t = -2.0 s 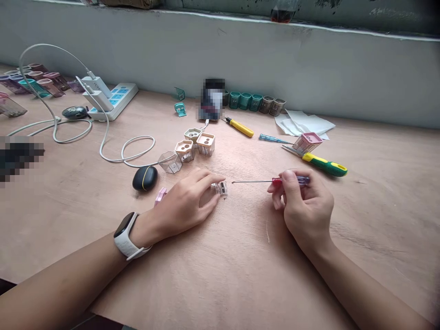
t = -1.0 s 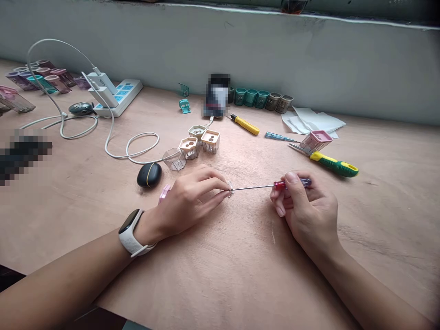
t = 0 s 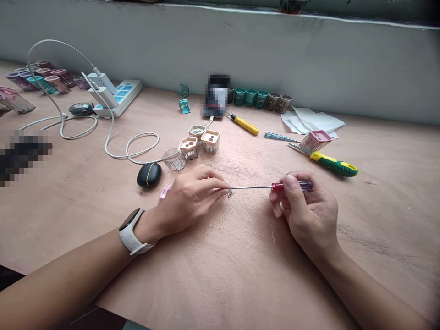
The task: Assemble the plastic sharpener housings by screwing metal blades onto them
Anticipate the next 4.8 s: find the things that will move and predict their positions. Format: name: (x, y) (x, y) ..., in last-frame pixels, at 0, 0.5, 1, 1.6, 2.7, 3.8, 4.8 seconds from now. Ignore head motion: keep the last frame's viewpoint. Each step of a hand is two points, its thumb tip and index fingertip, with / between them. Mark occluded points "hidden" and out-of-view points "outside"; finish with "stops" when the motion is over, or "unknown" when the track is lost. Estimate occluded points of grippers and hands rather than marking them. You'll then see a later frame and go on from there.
screwdriver with red and purple handle: (274, 187) (274, 187) (270, 194) (266, 196) (265, 187) (263, 190) (261, 191)
small clear plastic sharpener housing: (228, 191) (227, 190) (226, 189) (227, 189) (221, 183) stops
left hand: (227, 191)/(232, 190) (226, 191)/(231, 185) (226, 195)/(230, 183) (225, 195)/(232, 184) (222, 187)/(231, 176) stops
right hand: (285, 176)/(283, 184) (283, 177)/(283, 185) (272, 192)/(275, 193) (266, 197)/(272, 195) (266, 187)/(271, 194) (264, 191)/(270, 195) (259, 195)/(265, 192)

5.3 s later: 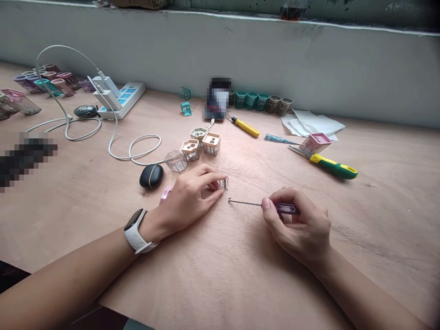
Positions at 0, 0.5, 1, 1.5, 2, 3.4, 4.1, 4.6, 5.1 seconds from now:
screwdriver with red and purple handle: (265, 205) (271, 198) (272, 198) (272, 197) (270, 199) (266, 198) (263, 203) (263, 194) (263, 190)
small clear plastic sharpener housing: (223, 184) (226, 188) (227, 192) (228, 193) (228, 193) (227, 190) (226, 187) (223, 185) (222, 185)
left hand: (221, 188)/(230, 179) (223, 193)/(234, 183) (228, 198)/(233, 186) (225, 194)/(229, 193) (226, 195)/(230, 193) (226, 195)/(230, 189) (222, 194)/(226, 188) (223, 193)/(223, 187) (223, 193)/(222, 188)
right hand: (265, 202)/(272, 209) (270, 197)/(277, 202) (273, 193)/(279, 200) (274, 192)/(279, 200) (269, 198)/(276, 203) (266, 197)/(273, 201) (264, 210)/(266, 204) (262, 194)/(265, 198) (266, 187)/(269, 195)

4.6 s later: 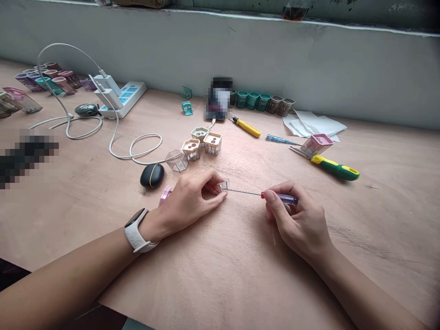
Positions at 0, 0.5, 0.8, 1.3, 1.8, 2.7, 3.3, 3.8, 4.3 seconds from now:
screwdriver with red and purple handle: (264, 194) (265, 191) (264, 191) (264, 191) (263, 191) (262, 195) (262, 197) (262, 199) (258, 202)
right hand: (263, 195)/(266, 199) (268, 188)/(270, 196) (271, 185)/(271, 193) (269, 186)/(270, 192) (265, 189)/(267, 196) (265, 198)/(267, 197) (263, 195)/(271, 219) (260, 205)/(265, 200) (257, 206)/(264, 215)

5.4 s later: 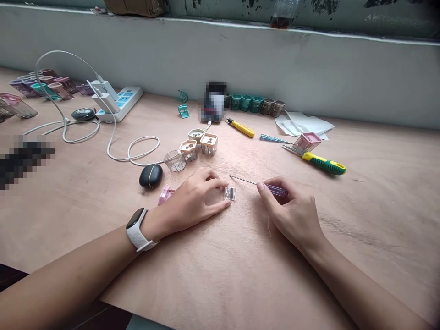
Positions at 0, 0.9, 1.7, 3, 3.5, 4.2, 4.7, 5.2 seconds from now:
screwdriver with red and purple handle: (259, 185) (265, 179) (255, 187) (255, 192) (254, 193) (256, 192) stops
small clear plastic sharpener housing: (230, 193) (230, 191) (221, 179) (222, 180) stops
left hand: (229, 201)/(233, 187) (225, 195)/(229, 189) (221, 183)/(226, 171) (221, 185)/(229, 175) stops
right hand: (260, 185)/(263, 191) (264, 184)/(267, 183) (255, 189)/(255, 188) (258, 194)/(255, 188) (256, 200)/(251, 184) (259, 197)/(262, 176) (258, 196)/(263, 174) (259, 191)/(261, 173)

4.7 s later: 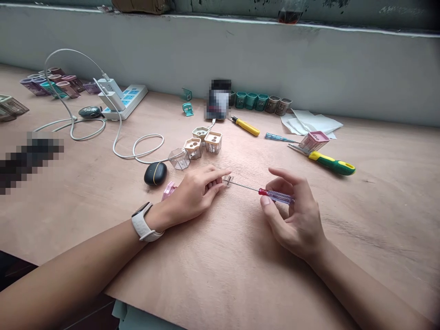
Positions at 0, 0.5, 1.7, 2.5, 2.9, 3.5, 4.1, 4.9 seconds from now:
small clear plastic sharpener housing: (227, 182) (227, 181) (229, 182) (219, 166) (219, 169) (220, 171) (218, 171) (221, 176)
small metal sharpener blade: hidden hidden (232, 182) (220, 179) (228, 183) (225, 180) (226, 181) (224, 178)
left hand: (224, 184)/(234, 172) (224, 184)/(234, 171) (226, 185)/(235, 176) (219, 173)/(222, 160) (220, 175)/(222, 163) (221, 178)/(223, 166) (221, 178)/(219, 167) (225, 185)/(228, 171)
right hand: (263, 196)/(267, 173) (263, 191)/(266, 172) (262, 193)/(264, 183) (255, 195)/(254, 192) (260, 193)/(260, 192) (258, 191)/(257, 191) stops

